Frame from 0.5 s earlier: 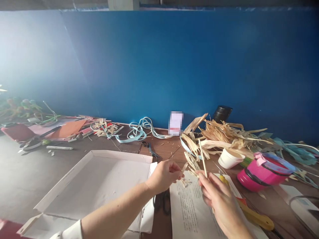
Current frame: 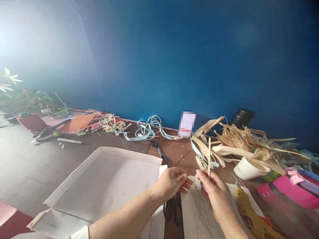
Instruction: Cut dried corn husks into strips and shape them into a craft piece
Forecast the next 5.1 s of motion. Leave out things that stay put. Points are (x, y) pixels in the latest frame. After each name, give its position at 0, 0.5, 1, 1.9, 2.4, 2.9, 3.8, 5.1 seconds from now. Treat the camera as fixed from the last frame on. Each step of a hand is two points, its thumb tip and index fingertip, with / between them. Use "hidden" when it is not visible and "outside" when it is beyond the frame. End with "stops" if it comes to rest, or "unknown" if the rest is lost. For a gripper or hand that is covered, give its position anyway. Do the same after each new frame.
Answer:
thin wooden stick: (209, 166) (212, 164) (194, 165) (182, 170) (210, 166) (183, 170) (185, 172) (189, 177)
small corn husk strip: (193, 179) (193, 177) (188, 168) (186, 179) (187, 167) (188, 182) (188, 181) (191, 178)
left hand: (193, 173)/(190, 176) (195, 181)/(189, 184) (189, 171)/(185, 177) (187, 178)/(184, 181) (188, 171)/(182, 175) (187, 180)/(183, 183) (184, 181)/(184, 183) (190, 180)/(186, 185)
right hand: (197, 169)/(198, 174) (197, 172)/(197, 175) (197, 171)/(192, 169) (195, 188)/(186, 172) (216, 176)/(216, 162) (193, 186)/(188, 174) (198, 192)/(189, 176) (199, 191)/(195, 179)

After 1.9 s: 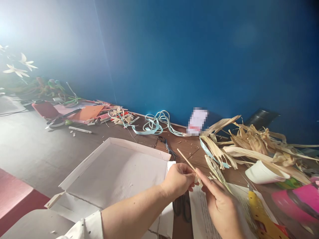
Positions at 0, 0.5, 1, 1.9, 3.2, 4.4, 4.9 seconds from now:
thin wooden stick: (192, 168) (225, 167) (195, 168) (195, 170) (201, 176) (203, 173) (206, 172)
small corn husk strip: (197, 178) (200, 165) (200, 181) (199, 180) (203, 177) (197, 176) hidden
left hand: (198, 176)/(195, 179) (201, 170)/(194, 174) (199, 178)/(194, 181) (195, 179)/(195, 181) (203, 180)/(197, 184) (189, 175)/(187, 180) (188, 174)/(188, 177)
right hand: (206, 187)/(196, 170) (233, 178)/(231, 164) (205, 186)/(199, 173) (209, 192)/(200, 175) (214, 192)/(207, 179) (205, 188)/(209, 195) (210, 188)/(211, 195)

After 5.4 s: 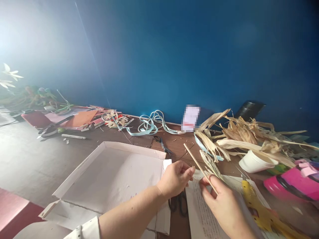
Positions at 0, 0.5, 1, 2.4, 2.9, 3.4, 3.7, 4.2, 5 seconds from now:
thin wooden stick: (200, 168) (205, 168) (215, 167) (229, 163) (192, 170) (194, 170) (195, 169) (196, 171) (229, 172)
small corn husk strip: (194, 174) (198, 180) (197, 172) (196, 167) (194, 178) (201, 171) (198, 180) (203, 173) (197, 180)
left hand: (194, 168)/(191, 176) (195, 177)/(195, 180) (198, 173)/(192, 177) (193, 172)/(189, 174) (192, 177)/(193, 179) (194, 176)/(193, 179) (192, 178)/(193, 181) (196, 178)/(194, 180) (187, 181)/(190, 187)
right hand: (203, 183)/(204, 189) (204, 183)/(203, 184) (217, 176)/(210, 173) (229, 175)/(230, 164) (203, 187)/(196, 173) (203, 185)/(199, 173) (211, 187)/(201, 170) (206, 186)/(203, 174) (237, 188)/(232, 179)

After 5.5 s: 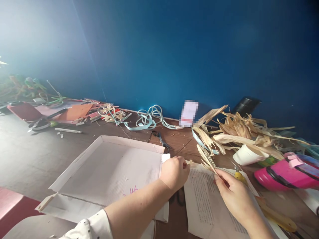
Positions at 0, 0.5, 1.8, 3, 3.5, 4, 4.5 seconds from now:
thin wooden stick: (211, 166) (213, 170) (225, 168) (222, 169) (207, 169) (194, 171) (219, 164)
small corn husk strip: hidden hidden (204, 174) (208, 174) (200, 169) (197, 177) (198, 164)
left hand: (186, 165)/(185, 170) (194, 176)/(190, 177) (202, 176)/(198, 177) (201, 179)/(199, 181) (197, 172)/(195, 175) (194, 178)/(193, 179) (192, 172)/(192, 173)
right hand: (216, 174)/(210, 171) (213, 179)/(207, 175) (209, 173)/(207, 174) (208, 174)/(206, 175) (216, 185)/(210, 175) (207, 185)/(197, 173) (224, 176)/(220, 164)

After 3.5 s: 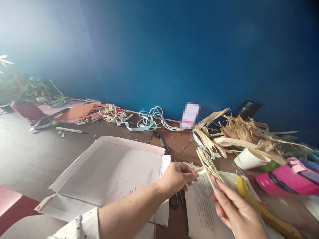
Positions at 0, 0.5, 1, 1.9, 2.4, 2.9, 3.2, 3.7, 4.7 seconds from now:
thin wooden stick: (208, 173) (195, 173) (220, 168) (214, 170) (223, 165) (195, 172) (231, 165) (227, 166) (217, 166)
small corn husk strip: (201, 172) (197, 180) (199, 167) (200, 170) (203, 173) (198, 179) (202, 173) (191, 167) hidden
left hand: (197, 175)/(196, 178) (195, 181)/(194, 183) (193, 174)/(192, 176) (194, 176)/(192, 178) (193, 180)/(191, 181) (196, 180)/(192, 182) (191, 178)/(190, 182) (182, 169)/(182, 174) (191, 170)/(192, 171)
right hand: (217, 189)/(211, 178) (207, 189)/(198, 176) (225, 180)/(222, 167) (221, 183)/(217, 168) (225, 178)/(224, 169) (202, 188)/(195, 177) (233, 176)/(231, 167) unknown

